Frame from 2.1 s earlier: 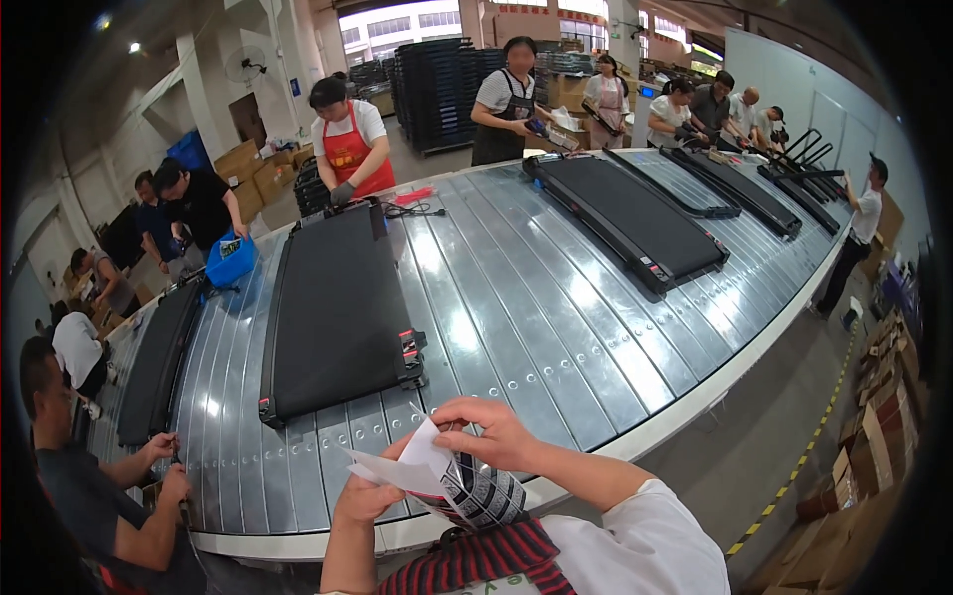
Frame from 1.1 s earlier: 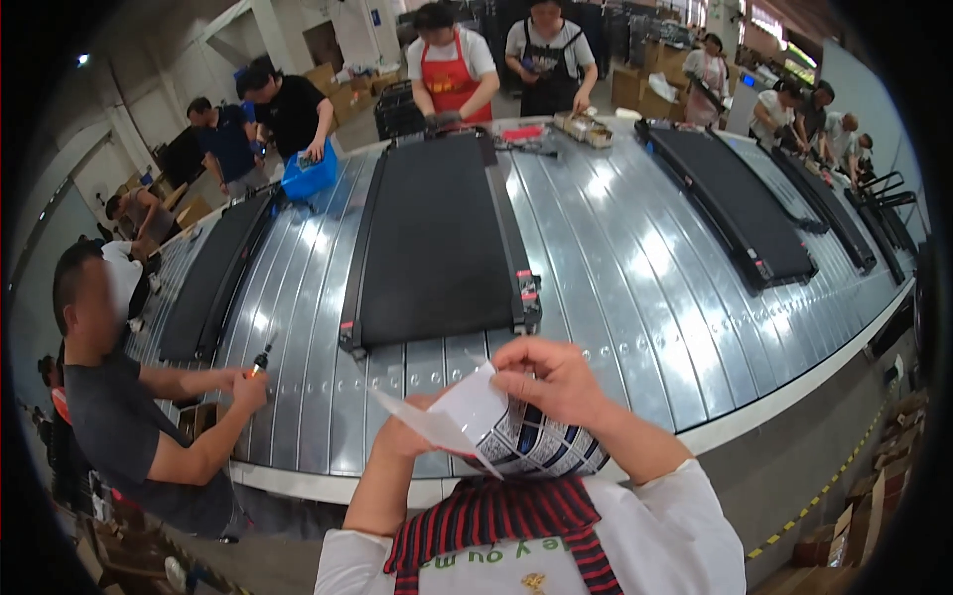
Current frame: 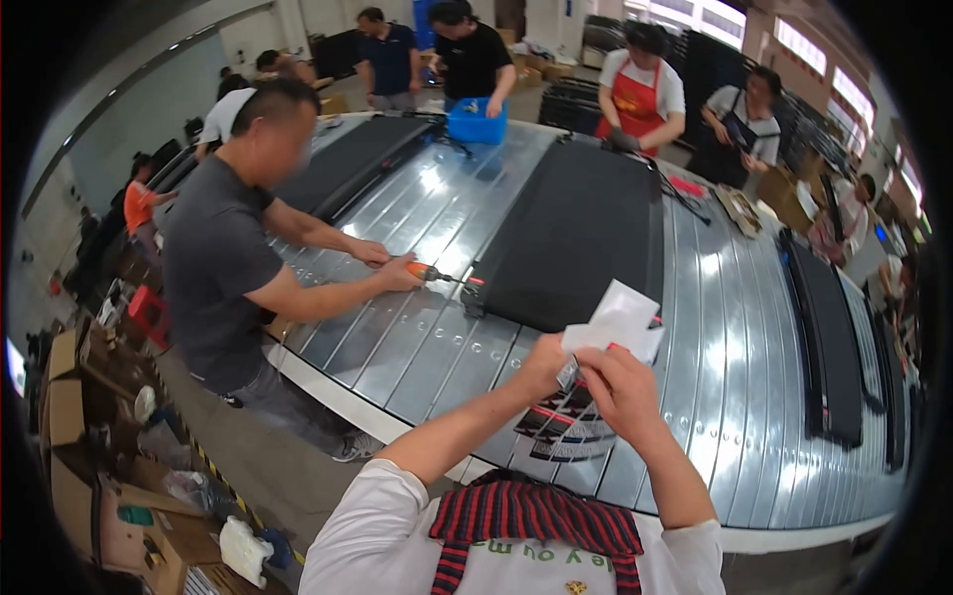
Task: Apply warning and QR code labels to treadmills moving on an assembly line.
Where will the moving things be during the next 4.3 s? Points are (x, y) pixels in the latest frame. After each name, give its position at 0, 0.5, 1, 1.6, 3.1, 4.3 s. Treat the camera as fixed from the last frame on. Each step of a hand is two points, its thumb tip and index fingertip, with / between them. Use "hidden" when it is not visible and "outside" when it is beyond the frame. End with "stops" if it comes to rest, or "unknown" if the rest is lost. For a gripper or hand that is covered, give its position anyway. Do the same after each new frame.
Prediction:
white sheets of warning and QR labels: (593, 372) (590, 364) (546, 371) (535, 380) (423, 315) (442, 311)
white and blue QR code label: (567, 373) (561, 379) (653, 303) (574, 318) (496, 284) (495, 285)
left hand: (595, 364)/(602, 349) (588, 366)/(594, 351) (527, 358)/(529, 346) (511, 376)/(511, 362) (442, 309)/(441, 311) (456, 301)/(462, 300)
right hand: (587, 372)/(584, 359) (579, 377)/(578, 368) (614, 365)/(644, 316) (572, 359)/(573, 341) (502, 284)/(503, 287) (501, 283)/(501, 286)

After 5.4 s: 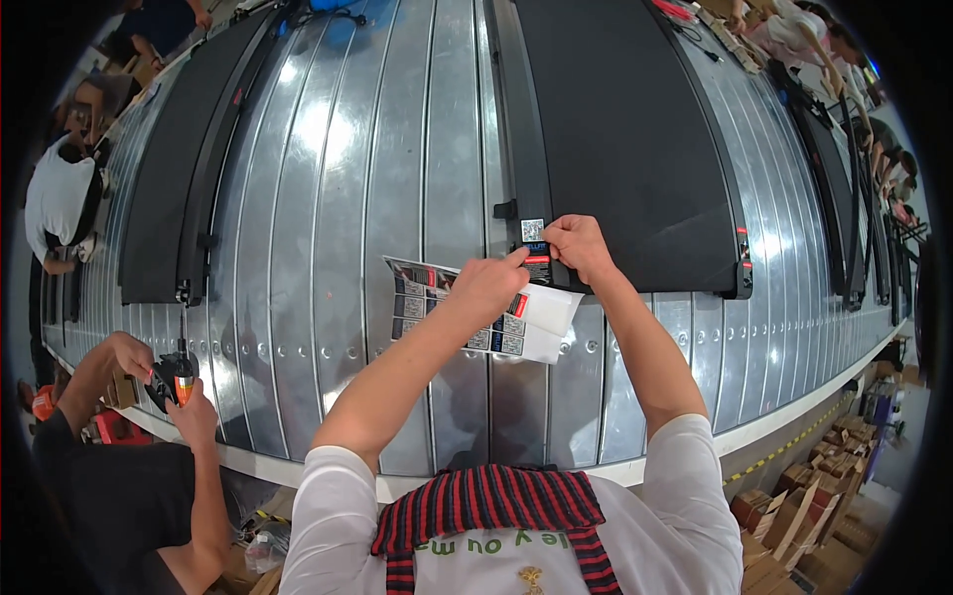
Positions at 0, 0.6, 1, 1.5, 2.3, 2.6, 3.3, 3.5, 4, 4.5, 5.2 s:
white sheets of warning and QR labels: (484, 315) (478, 314) (462, 321) (383, 379) (407, 495) (416, 511) (407, 509) (342, 482) (353, 500) (320, 456) (344, 513)
red and black warning label: hidden hidden hidden (398, 369) hidden hidden hidden (485, 481) (325, 525) (398, 466) (316, 441)
left hand: (508, 283)/(511, 283) (508, 288)/(509, 286) (439, 312)/(441, 300) (356, 376)/(365, 341) (399, 485)/(417, 449) (410, 502)/(425, 465) (395, 513)/(414, 475) (292, 485)/(318, 444) (351, 488)/(356, 462) (290, 464)/(298, 431) (316, 503)/(316, 485)
right hand: (544, 232)/(545, 237) (549, 233)/(555, 229) (534, 274)/(531, 251) (437, 371)/(439, 353) (428, 500)/(441, 480) (444, 521)/(450, 505) (466, 508)/(466, 496) (505, 489)/(503, 479) (352, 527)/(339, 522) (423, 497)/(421, 491) (380, 512)/(339, 453)

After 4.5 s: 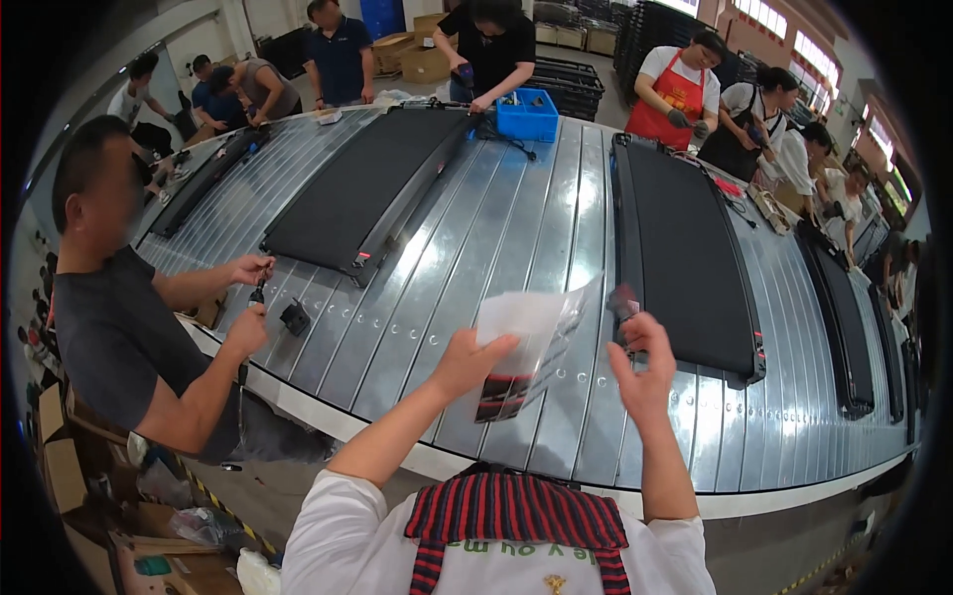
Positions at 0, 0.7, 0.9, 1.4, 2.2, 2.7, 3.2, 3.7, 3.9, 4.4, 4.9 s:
white sheets of warning and QR labels: (529, 345) (515, 402) (513, 406) (502, 444) (581, 467) (635, 484) (649, 493) (642, 487) (603, 461) (492, 359) (327, 375)
red and black warning label: (622, 303) (556, 314) (516, 347) (498, 401) (604, 437) (700, 383) (613, 434) (611, 434) (592, 419) (572, 408) (582, 400)
left hand: (512, 339)/(512, 333) (479, 404)/(478, 396) (484, 421)/(491, 404) (488, 453)/(496, 439) (564, 473)/(569, 458) (606, 486)/(621, 477) (611, 503)/(620, 492) (610, 492)/(621, 484) (565, 469)/(577, 457) (460, 357)/(450, 359) (306, 396)/(303, 395)
right hand: (613, 349)/(632, 313) (562, 385)/(566, 324) (542, 408)/(530, 355) (522, 452)/(512, 410) (607, 472)/(611, 439) (709, 393)/(705, 386) (618, 428)/(619, 431) (616, 428)/(619, 435) (599, 414)/(601, 420) (580, 403)/(581, 409) (586, 395)/(591, 398)

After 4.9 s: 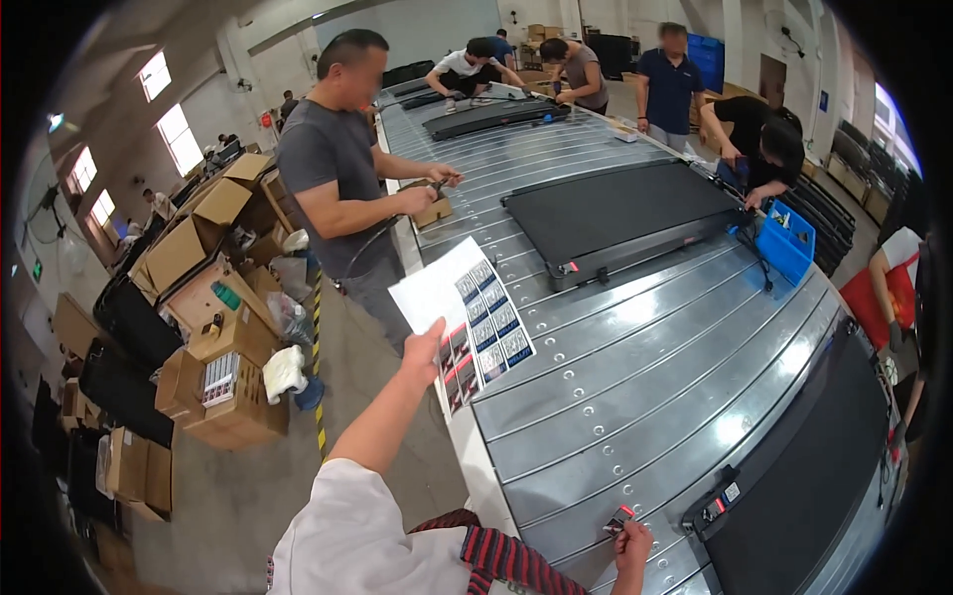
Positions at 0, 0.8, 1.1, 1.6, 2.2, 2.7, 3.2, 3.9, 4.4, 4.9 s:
white sheets of warning and QR labels: (465, 320) (644, 277) (646, 268) (531, 363) (500, 395) (517, 343) (516, 348) (504, 337) stops
red and black warning label: (619, 521) (532, 454) (526, 449) (528, 444) (524, 442) hidden hidden (546, 390) stops
left hand: (436, 318)/(436, 317) (626, 262)/(629, 264) (633, 247)/(635, 245) (528, 351)/(530, 362) (494, 379)/(505, 387) (503, 328)/(509, 327) (497, 337)/(504, 333) (485, 317)/(492, 317) stops
right hand: (627, 521)/(627, 527) (538, 460)/(532, 467) (535, 453)/(530, 458) (539, 447)/(529, 456) (534, 436)/(524, 442) (517, 398)/(536, 385) (516, 398)/(538, 387) (527, 404)/(541, 402) stops

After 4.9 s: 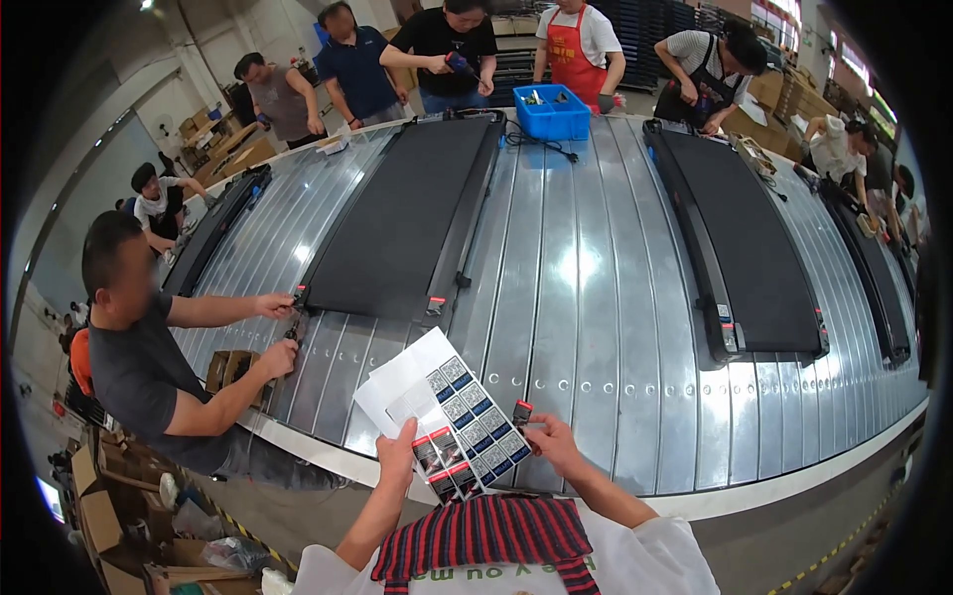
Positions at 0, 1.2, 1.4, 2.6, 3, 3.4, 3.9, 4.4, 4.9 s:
white sheets of warning and QR labels: (444, 414) (441, 414) (411, 394) (450, 429) (447, 410) (430, 433) (412, 437) (394, 434) (394, 426)
red and black warning label: (521, 414) (518, 419) (523, 429) (455, 379) (466, 382) (436, 398) (419, 404) (413, 404) (406, 404)
left hand: (414, 422)/(408, 413) (410, 421)/(409, 413) (381, 410)/(381, 404) (331, 359)/(345, 361) (255, 565)/(261, 539) (216, 525)/(211, 506) (181, 523)/(162, 510) unknown
right hand: (526, 429)/(527, 420) (522, 435)/(524, 426) (527, 440)/(531, 432) (483, 426)/(469, 389) (487, 432)/(482, 393) (454, 440)/(447, 403) (436, 446)/(427, 410) (425, 449)/(417, 413) (424, 445)/(417, 408)

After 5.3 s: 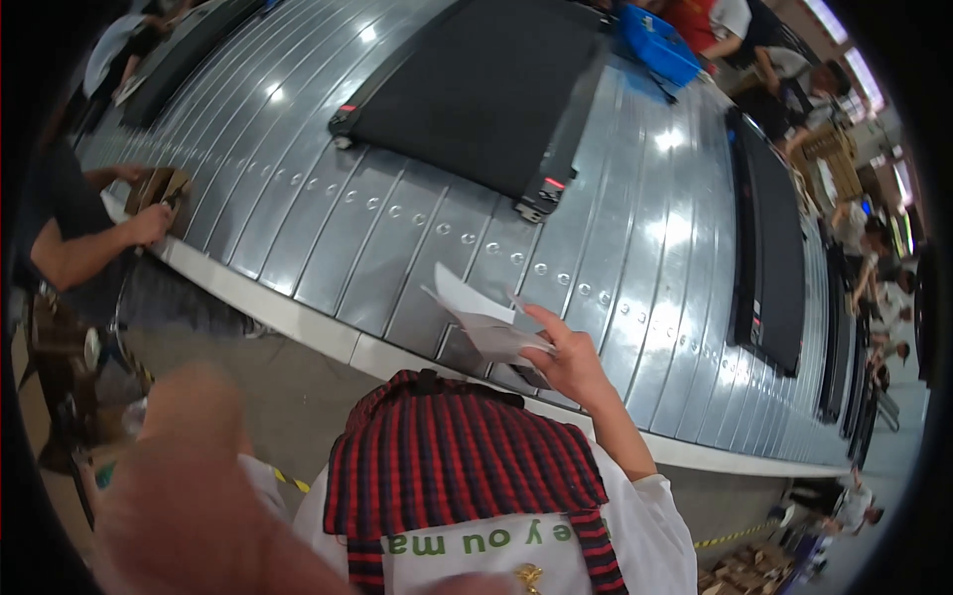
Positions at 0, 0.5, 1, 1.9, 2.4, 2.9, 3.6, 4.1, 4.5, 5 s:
white sheets of warning and QR labels: (484, 327) (459, 328) (426, 321) (397, 305) (492, 295) (491, 250) (464, 291) (472, 301) (499, 269) (507, 200)
red and black warning label: (515, 300) (489, 301) (458, 290) (452, 246) (543, 265) (596, 278) (550, 264) (559, 259) (576, 207) (556, 181)
left hand: outside outside (162, 480)/(125, 441) (373, 303)/(394, 285) (454, 276)/(451, 271) (437, 244)/(450, 234) (430, 275)/(454, 271) (436, 280)/(462, 280) (466, 244)/(477, 243) (511, 190)/(520, 191)
right hand: (526, 353)/(528, 306) (501, 360)/(503, 313) (472, 353)/(469, 299) (473, 329)/(461, 258) (504, 337)/(516, 306) (585, 303)/(591, 288) (550, 281)/(549, 274) (565, 265)/(562, 266) (585, 207)/(580, 212) (564, 179)/(564, 182)

